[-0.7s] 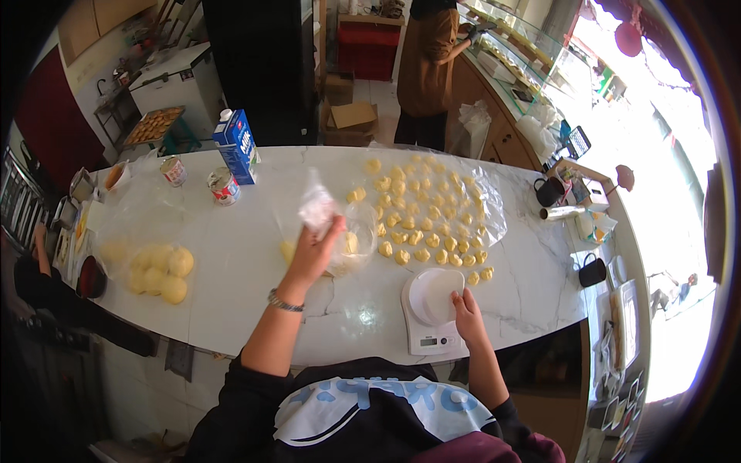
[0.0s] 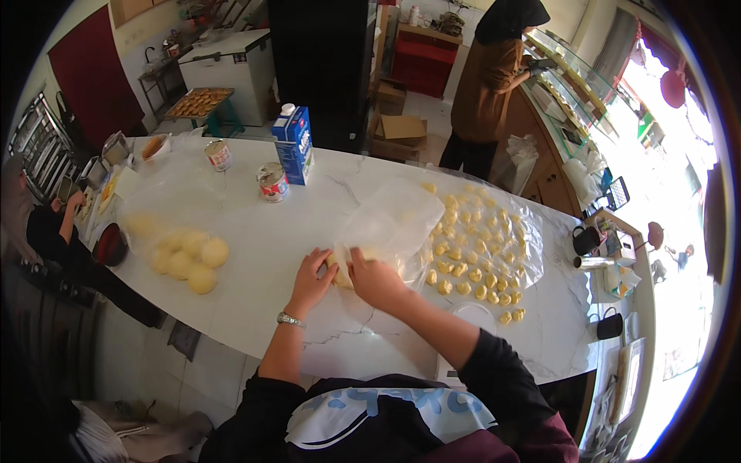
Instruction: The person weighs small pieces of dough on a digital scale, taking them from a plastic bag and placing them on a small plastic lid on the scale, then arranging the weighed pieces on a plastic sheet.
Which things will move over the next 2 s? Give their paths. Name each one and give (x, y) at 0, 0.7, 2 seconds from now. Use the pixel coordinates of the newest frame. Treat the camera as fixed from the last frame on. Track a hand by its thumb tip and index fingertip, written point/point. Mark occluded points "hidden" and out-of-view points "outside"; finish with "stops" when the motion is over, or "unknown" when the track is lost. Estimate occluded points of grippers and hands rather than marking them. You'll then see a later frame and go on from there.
white plastic dough scraper: (343, 259) (337, 264) (395, 346)
strip of yellow dough: (338, 272) (337, 297) (411, 339)
left hand: (336, 267)/(329, 253) (348, 299)/(341, 284) (372, 348)/(364, 341)
right hand: (350, 274)/(358, 262) (347, 283)/(347, 267) (403, 358)/(411, 348)

